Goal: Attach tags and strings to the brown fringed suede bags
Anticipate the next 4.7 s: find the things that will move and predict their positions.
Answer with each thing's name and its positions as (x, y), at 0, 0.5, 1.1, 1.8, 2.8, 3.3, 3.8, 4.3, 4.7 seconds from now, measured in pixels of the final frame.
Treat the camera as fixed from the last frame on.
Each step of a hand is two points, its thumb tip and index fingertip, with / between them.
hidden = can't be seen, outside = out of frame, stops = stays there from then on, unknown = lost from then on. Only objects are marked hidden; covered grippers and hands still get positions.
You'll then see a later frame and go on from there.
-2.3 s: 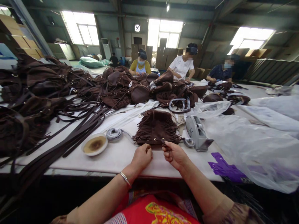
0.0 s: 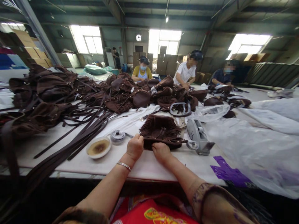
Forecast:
left hand: (142, 139)/(142, 142) (140, 135)/(139, 138) (141, 142)/(140, 141) (140, 143)/(139, 141) (155, 142)/(157, 149) (162, 147)/(162, 151) (162, 149)/(163, 152) stops
right hand: (153, 147)/(152, 150) (156, 148)/(155, 151) (164, 146)/(163, 146) (167, 149)/(168, 151) (161, 145)/(157, 143) (166, 154)/(166, 161) (163, 154)/(165, 163) (165, 149)/(163, 145) (169, 149)/(167, 148)

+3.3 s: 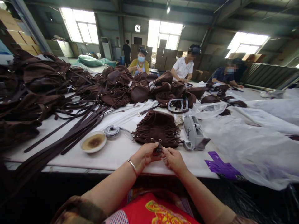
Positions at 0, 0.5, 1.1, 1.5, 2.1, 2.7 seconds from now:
right hand: (163, 149)/(163, 156) (160, 149)/(162, 158) (162, 145)/(160, 140) (166, 145)/(164, 144) (154, 151)/(158, 154) (156, 154)/(154, 159)

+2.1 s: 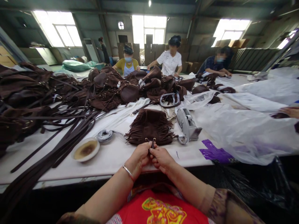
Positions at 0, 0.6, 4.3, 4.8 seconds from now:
right hand: (148, 149)/(153, 152) (150, 152)/(149, 157) unknown

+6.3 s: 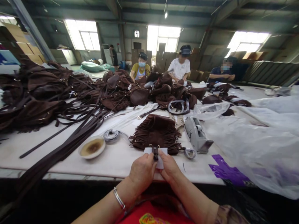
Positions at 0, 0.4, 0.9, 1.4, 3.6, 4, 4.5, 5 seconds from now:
white wrapping paper sheet: (156, 157) (156, 158) (157, 158) (158, 156) (152, 158) (152, 158) (152, 156) (149, 156)
piece of clear tape: hidden hidden hidden hidden hidden (211, 141) (172, 151) (149, 152)
left hand: (154, 163)/(154, 160) (150, 152)/(151, 159) (149, 154)/(153, 153) (154, 148)/(153, 156) (154, 150)/(154, 152) (154, 151)/(153, 152) (153, 152)/(154, 157) (150, 157)/(150, 152)

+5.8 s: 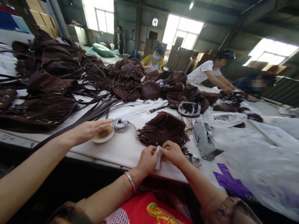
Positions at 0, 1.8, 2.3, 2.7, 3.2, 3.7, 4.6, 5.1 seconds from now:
white wrapping paper sheet: (158, 157) (160, 156) (160, 154) (160, 154) (160, 154) (159, 153) (158, 151) (159, 154)
piece of clear tape: hidden hidden hidden hidden (223, 148) (177, 157) (158, 152) hidden
left hand: (158, 151)/(160, 151) (158, 157)/(159, 164) (158, 156)/(160, 163) (160, 155)/(159, 157) (160, 155)/(158, 157) (157, 157)/(158, 161) (156, 157)/(158, 160) (158, 156)/(159, 155)
right hand: (161, 150)/(163, 150) (159, 153)/(162, 159) (160, 154)/(162, 161) (231, 140)/(227, 141) (226, 147)/(224, 149) (180, 158)/(181, 164) (158, 155)/(158, 161) (159, 154)/(162, 162)

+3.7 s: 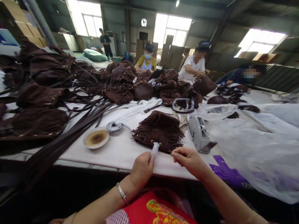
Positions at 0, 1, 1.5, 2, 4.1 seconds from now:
brown fringed suede bag: (158, 131) (158, 130) (159, 132) (161, 134) (229, 93)
piece of clear tape: (171, 155) (153, 152) hidden hidden hidden
left hand: (152, 157)/(154, 160) (151, 156)/(154, 160) (152, 155)/(154, 154) (155, 159)/(157, 165) (201, 93)/(199, 95)
right hand: (173, 155)/(175, 161) (154, 155)/(154, 160) (154, 154)/(158, 161) (157, 163)/(158, 164) unknown

